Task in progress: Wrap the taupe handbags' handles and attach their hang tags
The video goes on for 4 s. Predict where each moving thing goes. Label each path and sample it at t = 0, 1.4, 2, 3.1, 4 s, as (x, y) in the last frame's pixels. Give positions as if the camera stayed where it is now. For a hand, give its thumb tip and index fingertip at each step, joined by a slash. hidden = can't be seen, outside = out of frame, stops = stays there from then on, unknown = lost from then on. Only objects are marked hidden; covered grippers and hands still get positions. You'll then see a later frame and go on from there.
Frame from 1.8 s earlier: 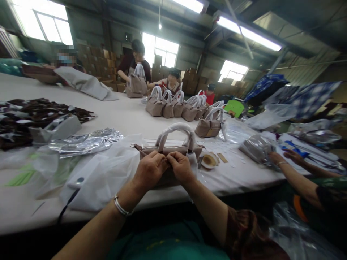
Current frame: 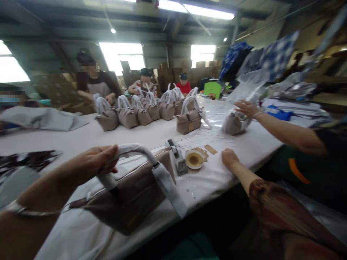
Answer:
taupe handbag with white-wrapped handles: (130, 195) (131, 211) (127, 212) (127, 214) (129, 215)
left hand: (116, 147)/(114, 164) (127, 180)/(131, 157) (112, 176)/(118, 181) (117, 189)/(121, 189) (119, 196)/(126, 199)
right hand: (226, 155)/(223, 156) (110, 200)/(120, 196) (123, 193)/(124, 194) (111, 188)/(121, 195) (111, 189)/(118, 179)

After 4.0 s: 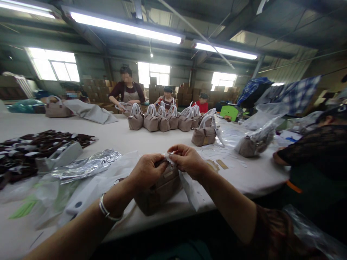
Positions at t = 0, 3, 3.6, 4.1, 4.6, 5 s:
taupe handbag with white-wrapped handles: (157, 189) (220, 143) stops
brown cardboard hang tag: (169, 176) (221, 146) stops
taupe handbag with black cord charm: (164, 124) (164, 122) (159, 131) (156, 140) (155, 149) (149, 160)
taupe handbag with white-wrapped handles: (151, 123) (147, 124) (141, 130) (137, 144) (142, 142) (142, 142)
left hand: (169, 162)/(169, 168) (166, 120)/(161, 119) (148, 130)/(148, 130) (135, 144)/(141, 137) (145, 136)/(143, 139) (135, 136)/(133, 142)

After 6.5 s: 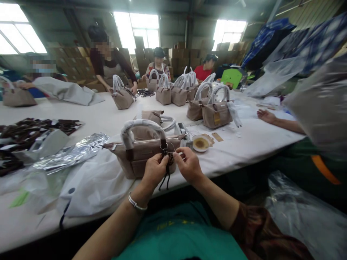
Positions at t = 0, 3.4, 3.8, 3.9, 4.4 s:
taupe handbag with black cord charm: (145, 157) hidden (151, 151) (145, 154) (150, 151)
white wrapping sheet: hidden outside (255, 178) (223, 191) (183, 189)
right hand: (172, 155)/(172, 153) outside (283, 186)/(275, 172) (237, 180)/(233, 174) (183, 175)/(185, 171)

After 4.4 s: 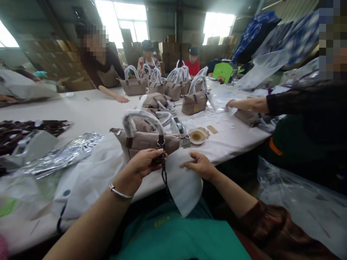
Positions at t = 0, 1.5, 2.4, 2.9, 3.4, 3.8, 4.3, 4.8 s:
taupe handbag with black cord charm: (147, 146) (141, 147) (141, 146) (140, 146) (140, 144) (141, 148) stops
white wrapping sheet: (183, 181) (166, 158) (164, 163) (161, 160) (152, 166) (164, 154) (168, 167) (173, 170)
left hand: (163, 151)/(165, 153) (160, 152)/(156, 157) (155, 151)/(153, 156) (159, 156)/(155, 161) unknown
right hand: (183, 166)/(184, 163) (158, 149)/(159, 147) (158, 151)/(157, 148) (156, 152)/(155, 150) (159, 153)/(159, 149) (162, 152)/(161, 154) (176, 178)/(173, 178) (175, 164)/(173, 157)

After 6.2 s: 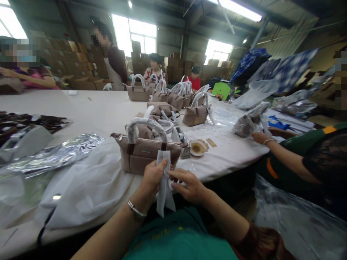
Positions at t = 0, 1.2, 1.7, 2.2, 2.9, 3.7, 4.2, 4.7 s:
taupe handbag with black cord charm: (147, 155) (135, 151) (137, 156) (136, 156) (136, 157) (135, 157) (136, 156) (137, 158)
white wrapping sheet: (164, 182) (159, 170) (156, 171) (156, 172) (157, 174) (157, 173) (160, 171) (160, 167)
left hand: (171, 158)/(169, 163) (166, 151)/(164, 154) (165, 150)/(163, 155) (163, 153)/(162, 157) (162, 154)/(163, 156) (162, 152)/(163, 156) (161, 174)/(162, 175) (166, 173)/(165, 174)
right hand: (173, 182)/(167, 172) (190, 146)/(189, 148) (189, 154)/(189, 157) (159, 149)/(160, 151) (156, 149)/(163, 151) (158, 148)/(165, 153) (160, 147)/(166, 154) (157, 171)/(158, 173)

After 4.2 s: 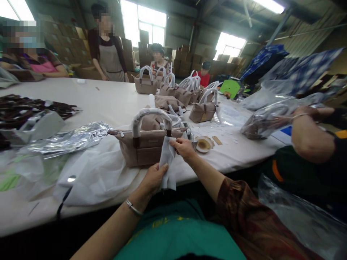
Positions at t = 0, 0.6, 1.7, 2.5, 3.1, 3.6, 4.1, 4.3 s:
white wrapping sheet: (168, 163) (168, 159) (166, 159) (168, 157) (169, 156) (168, 156) (168, 160) (168, 160)
left hand: (170, 165)/(170, 167) (174, 165)/(172, 166) (170, 167)/(169, 170) (170, 168)/(169, 172) (167, 170)/(168, 174) (167, 170)/(168, 174) (169, 170)/(170, 170) (169, 168)/(171, 169)
right hand: (170, 140)/(174, 147) (166, 163)/(165, 165) unknown

